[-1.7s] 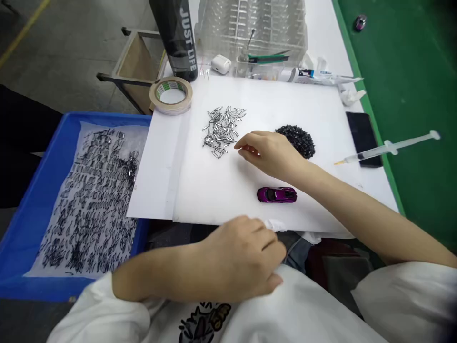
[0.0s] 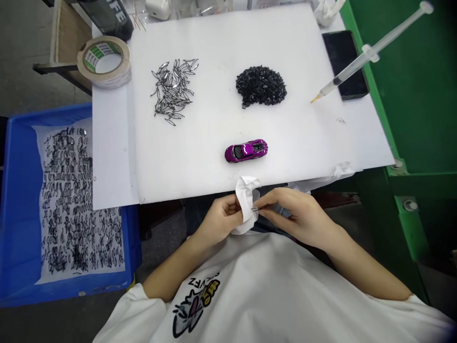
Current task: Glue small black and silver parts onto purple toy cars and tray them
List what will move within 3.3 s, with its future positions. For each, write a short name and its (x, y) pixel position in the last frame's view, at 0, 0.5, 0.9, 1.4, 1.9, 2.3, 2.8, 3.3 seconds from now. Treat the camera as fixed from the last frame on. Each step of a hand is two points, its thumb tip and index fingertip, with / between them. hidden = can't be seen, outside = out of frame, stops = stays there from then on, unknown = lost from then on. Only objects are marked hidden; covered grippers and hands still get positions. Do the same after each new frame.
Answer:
white wiping cloth: (246, 203) (247, 198) (248, 198) (243, 186) stops
small silver window part: (255, 209) (253, 207) (256, 178) (261, 130) (247, 131) (246, 131) (244, 134) (245, 135)
left hand: (258, 214)/(256, 205) (253, 210)/(253, 208) (253, 210)/(247, 211) (229, 175)/(222, 172) (231, 153)/(227, 137) (234, 135)/(238, 132) (228, 142)/(232, 143) (230, 142)/(236, 144)
right hand: (264, 211)/(257, 208) (258, 206)/(256, 206) (266, 203)/(266, 204) (272, 132)/(272, 136) (256, 130)/(252, 131) (254, 132)/(251, 134) (261, 123)/(255, 124) (261, 129)/(252, 128)

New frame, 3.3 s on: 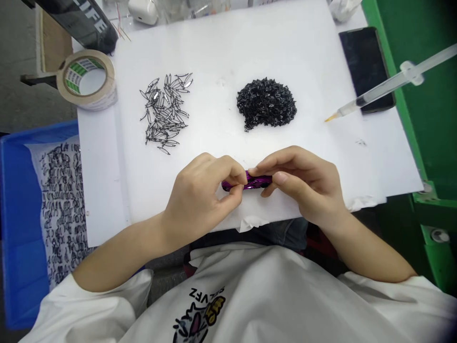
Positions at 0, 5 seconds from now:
left hand: (233, 181)/(241, 188) (283, 259)/(293, 232)

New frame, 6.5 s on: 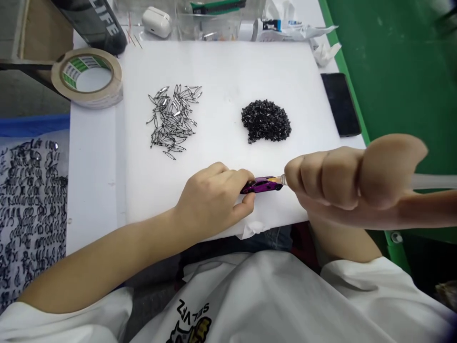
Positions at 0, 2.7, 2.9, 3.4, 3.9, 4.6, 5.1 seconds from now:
clear glue syringe: (400, 181) (377, 200) (376, 199) (378, 157) (380, 120) stops

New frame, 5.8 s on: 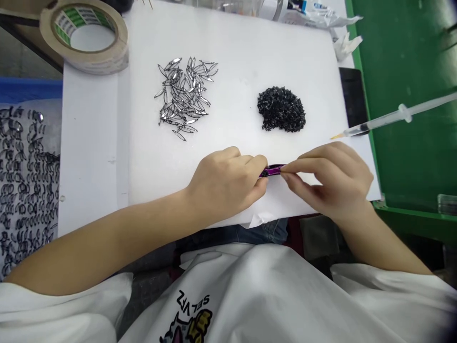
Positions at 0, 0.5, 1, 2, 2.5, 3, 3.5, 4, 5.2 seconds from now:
purple toy car: (272, 171) (273, 169) (272, 169) (270, 182) (270, 182) (270, 182) (270, 182) (270, 182) (273, 178)
white wiping cloth: (256, 220) (256, 220) (256, 220) (256, 220) (253, 217) (258, 241) (258, 226) (259, 216) (259, 216)
small silver window part: hidden hidden hidden hidden (300, 268) (269, 244) (296, 234) (344, 218) (288, 172)
tiny black part: (281, 171) (271, 175) hidden hidden hidden hidden hidden hidden hidden
left hand: (262, 176)/(260, 168) (262, 174)/(259, 169) (261, 175)/(259, 168) (226, 246)/(227, 238) (237, 228)/(231, 221) (269, 252)/(261, 241) (265, 238)/(261, 239) (252, 245)/(241, 236) (269, 174)/(277, 175)
right hand: (286, 168)/(285, 171) (277, 177)/(274, 175) (278, 176)/(271, 179) (182, 131)/(172, 125) (309, 265)/(309, 269) (270, 242)/(269, 241) (273, 235)/(273, 235) (348, 209)/(360, 215) (305, 168)/(296, 166)

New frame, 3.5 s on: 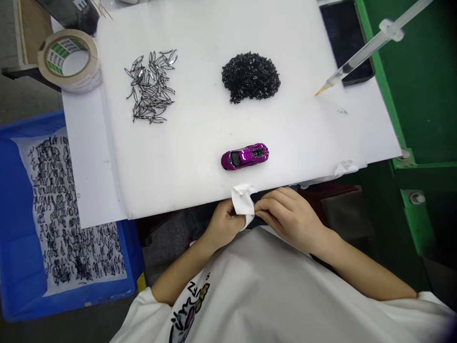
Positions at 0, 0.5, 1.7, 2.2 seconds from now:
white wiping cloth: (243, 203) (237, 193) stops
small silver window part: (269, 203) (300, 175) (243, 140) (246, 142)
left hand: (252, 214)/(249, 216) (224, 218)/(219, 212) (227, 146)/(232, 145) (226, 150)/(234, 151)
right hand: (258, 210)/(257, 210) (308, 164)/(310, 166) (259, 131)/(252, 132) (265, 127)/(256, 130)

